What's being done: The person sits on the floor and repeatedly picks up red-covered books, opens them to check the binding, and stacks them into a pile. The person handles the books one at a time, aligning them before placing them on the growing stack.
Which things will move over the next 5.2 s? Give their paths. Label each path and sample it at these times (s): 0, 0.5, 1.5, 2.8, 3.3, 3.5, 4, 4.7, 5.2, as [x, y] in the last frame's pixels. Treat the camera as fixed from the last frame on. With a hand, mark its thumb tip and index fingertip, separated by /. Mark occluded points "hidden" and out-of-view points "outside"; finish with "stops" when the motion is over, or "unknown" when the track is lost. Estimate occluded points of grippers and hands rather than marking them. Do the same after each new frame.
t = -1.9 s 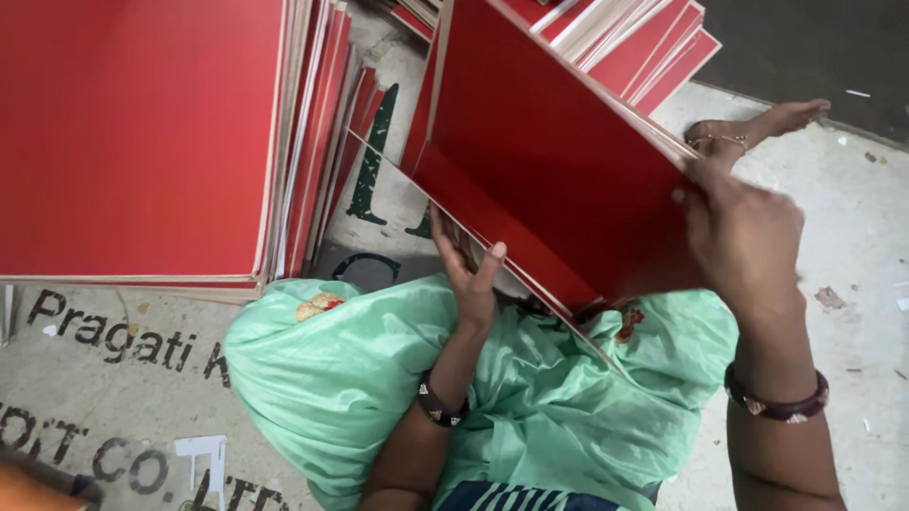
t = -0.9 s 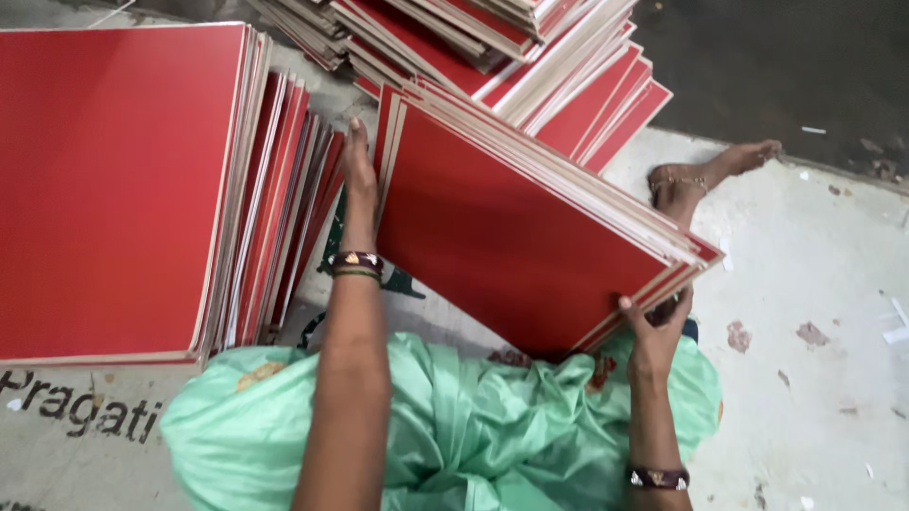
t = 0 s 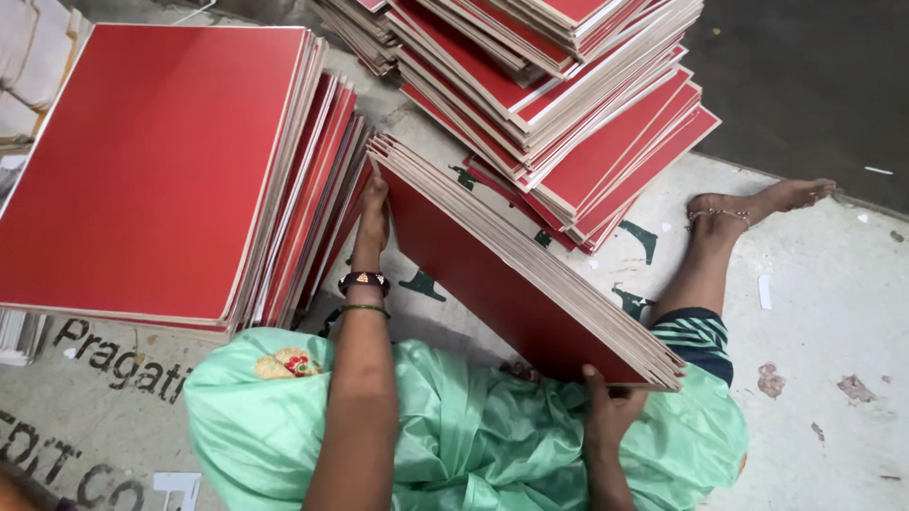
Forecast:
first bundle of red book covers: [518, 270] [550, 251] [149, 136] [150, 174] stops
second bundle of red book covers: [579, 14] [579, 14] [579, 14] [579, 14] outside outside outside [632, 27] [661, 134]
left hand: [381, 159]/[387, 145] [415, 166]/[421, 160] [129, 269]/[64, 307] [278, 319]/[208, 288] [477, 313]/[466, 278] [467, 315]/[454, 281] [485, 323]/[479, 292] [430, 117]/[463, 131] [515, 180]/[527, 171]
right hand: [588, 364]/[629, 349] [603, 341]/[626, 333] outside [536, 86]/[576, 50] [584, 61]/[575, 8] [635, 62]/[623, 7] outside [730, 157]/[721, 151] [765, 317]/[792, 266]

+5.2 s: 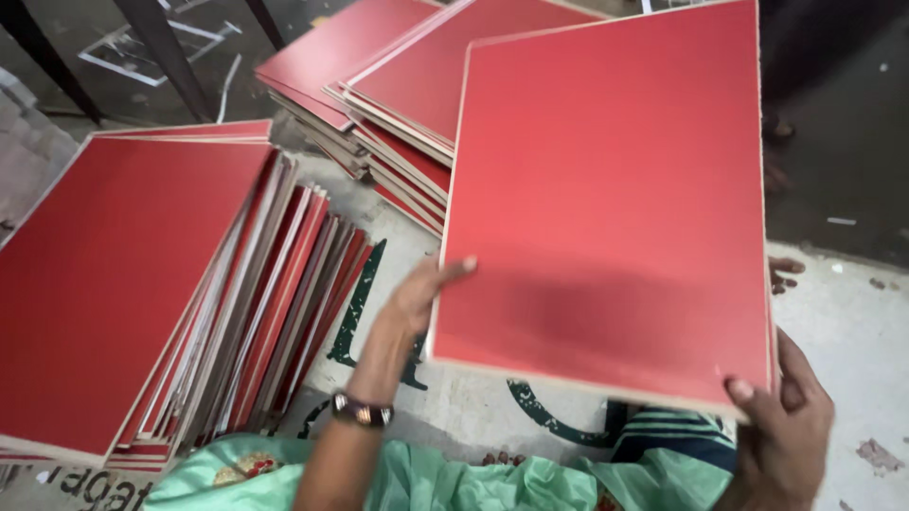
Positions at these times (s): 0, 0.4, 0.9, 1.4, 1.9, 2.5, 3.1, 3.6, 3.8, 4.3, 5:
second bundle of red book covers: [604, 213] [486, 319] [425, 325] [436, 309] [433, 311] [427, 311] [409, 333] [419, 338] [422, 339] [415, 340] [410, 341]
left hand: [473, 266]/[488, 255] [455, 371]/[481, 354] [450, 325]/[416, 308] [466, 277]/[394, 271] [462, 278]/[401, 253] [429, 307]/[372, 267] [420, 316]/[365, 271] [418, 318]/[363, 277] [415, 319]/[362, 279] [412, 323]/[364, 286] [438, 336]/[380, 299]
right hand: [738, 386]/[757, 328] [661, 463]/[675, 365] [592, 390]/[582, 337] [586, 358]/[592, 321] [552, 392]/[596, 364] [562, 337]/[592, 307] [513, 360]/[554, 295] [500, 408]/[539, 314] [496, 407]/[531, 316] [492, 402]/[524, 319] [518, 377]/[518, 331]

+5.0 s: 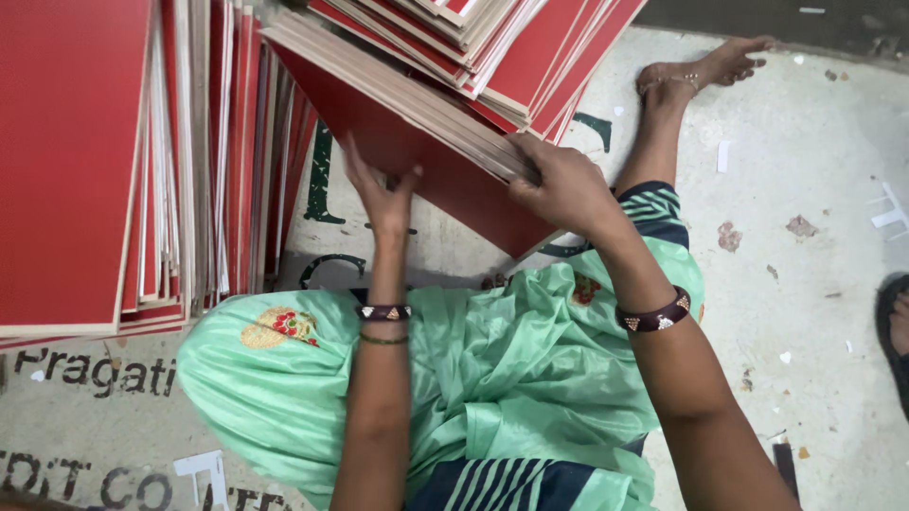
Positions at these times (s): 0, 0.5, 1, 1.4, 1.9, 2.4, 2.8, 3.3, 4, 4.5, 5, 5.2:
second bundle of red book covers: [419, 139] [420, 129] [417, 136] [432, 141] [435, 140] [437, 247] [473, 230] [492, 217] [493, 209] [491, 227] [493, 230] [497, 223]
left hand: [423, 162]/[351, 132] [485, 173]/[435, 148] [473, 183]/[412, 150] [443, 204]/[366, 163] [436, 234]/[427, 215] [487, 274]/[480, 273] [532, 292]/[523, 282] [505, 361]/[492, 331] [437, 261]/[430, 235] [473, 195]/[460, 140] [513, 210]/[511, 156] [507, 205]/[505, 149]
right hand: [517, 183]/[512, 138] [518, 183]/[520, 128] [509, 197]/[512, 137] [536, 148]/[538, 106] [531, 161]/[541, 106] [574, 300]/[569, 247] [612, 275]/[618, 226] [595, 177]/[629, 178] [600, 192]/[637, 190] [576, 236]/[616, 212] [577, 252]/[570, 227] [574, 280]/[562, 257]

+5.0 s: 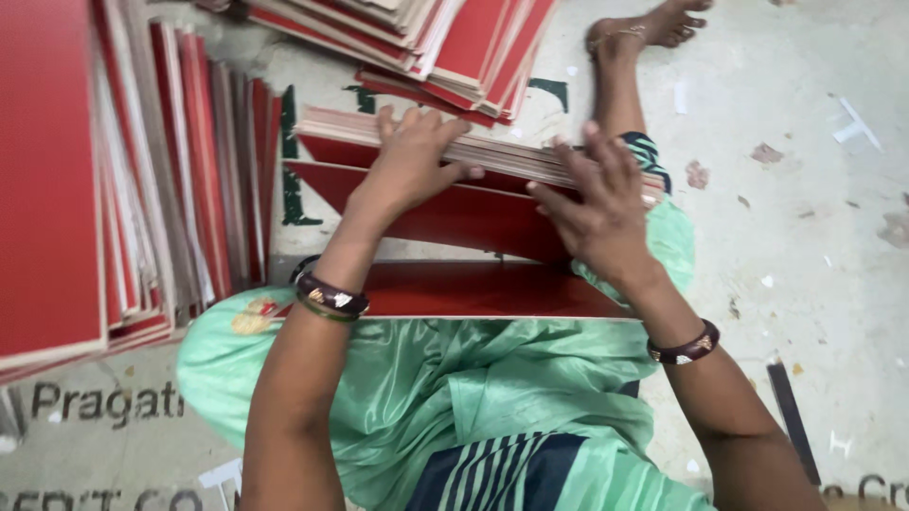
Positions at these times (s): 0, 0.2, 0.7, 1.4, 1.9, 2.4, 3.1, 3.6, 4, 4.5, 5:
left hand: [479, 177]/[468, 125] [472, 173]/[462, 119] [466, 140]/[455, 110] [463, 145]/[445, 124] [463, 152]/[441, 129] [467, 153]/[443, 129] [468, 148]/[445, 127] [465, 144]/[441, 124] [465, 149]/[441, 128] stops
right hand: [544, 205]/[532, 181] [546, 233]/[529, 212] [523, 338]/[529, 335] [617, 226]/[637, 193] [589, 238]/[604, 209] [605, 228]/[636, 193] [603, 282]/[603, 263] [616, 226]/[633, 192] [605, 222]/[639, 180] [596, 226]/[619, 189] [611, 219]/[642, 190]

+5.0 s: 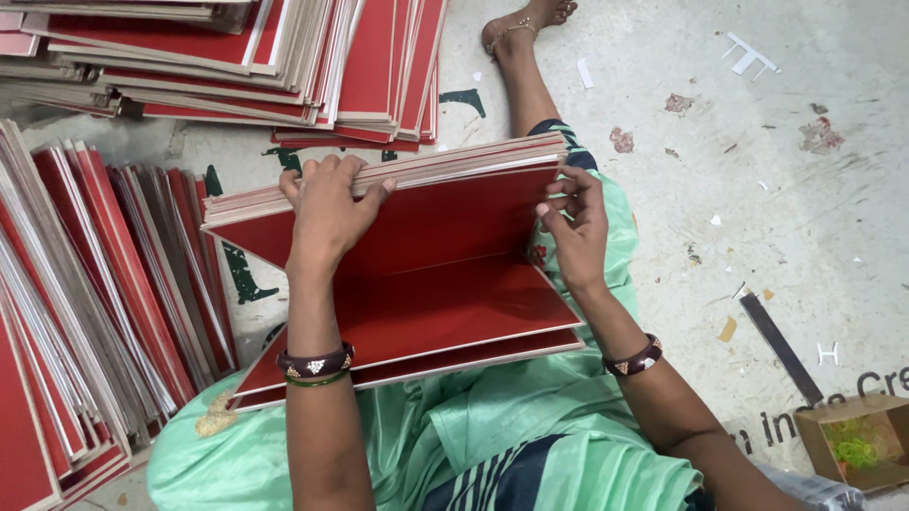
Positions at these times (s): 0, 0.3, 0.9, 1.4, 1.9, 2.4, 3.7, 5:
second bundle of red book covers: [402, 234] [404, 235] [403, 229] [399, 228] [401, 233] [403, 236] [427, 220] [417, 241]
left hand: [392, 185]/[363, 172] [391, 185]/[363, 176] [386, 174]/[360, 157] [384, 180]/[356, 166] [389, 196]/[362, 179] [392, 204]/[363, 180] [407, 160]/[389, 132] [403, 192]/[379, 158]
right hand: [543, 209]/[563, 174] [537, 246]/[546, 235] [552, 296]/[547, 293] [545, 194]/[553, 160] [548, 206]/[562, 199] [560, 215]/[563, 206] [541, 242]/[535, 234] [439, 171]/[423, 139]

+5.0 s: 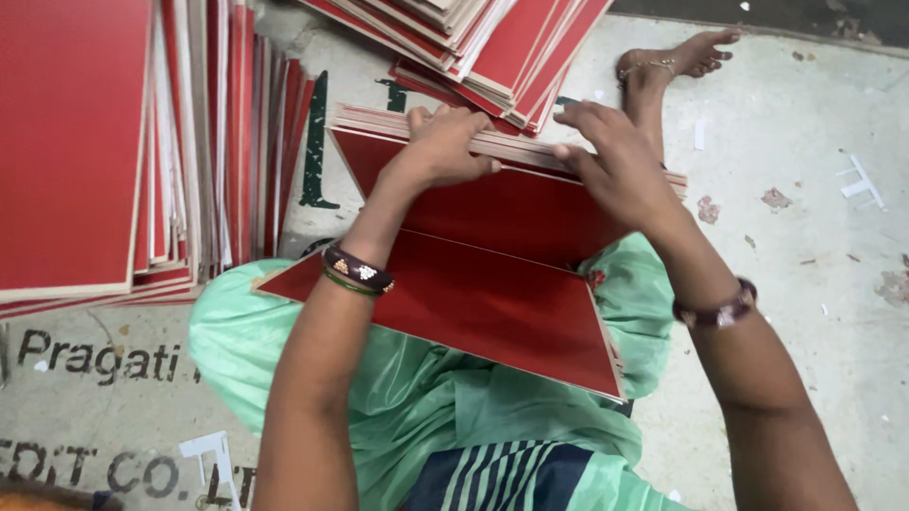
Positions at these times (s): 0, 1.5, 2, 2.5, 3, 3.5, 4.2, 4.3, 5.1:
left hand: [494, 171]/[484, 131] [461, 215]/[465, 142] [467, 194]/[467, 154] [468, 194]/[469, 157] [460, 209]/[464, 183] [443, 294]/[454, 277] [473, 186]/[469, 137] [466, 189]/[466, 151] [452, 304]/[450, 296]
right hand: [549, 164]/[548, 128] [525, 151]/[550, 163] [528, 153]/[546, 162] [526, 164]/[539, 155] [525, 152]/[540, 152] [531, 139]/[544, 143] [527, 142]/[538, 142] [527, 140]/[539, 142] [540, 127]/[549, 124]

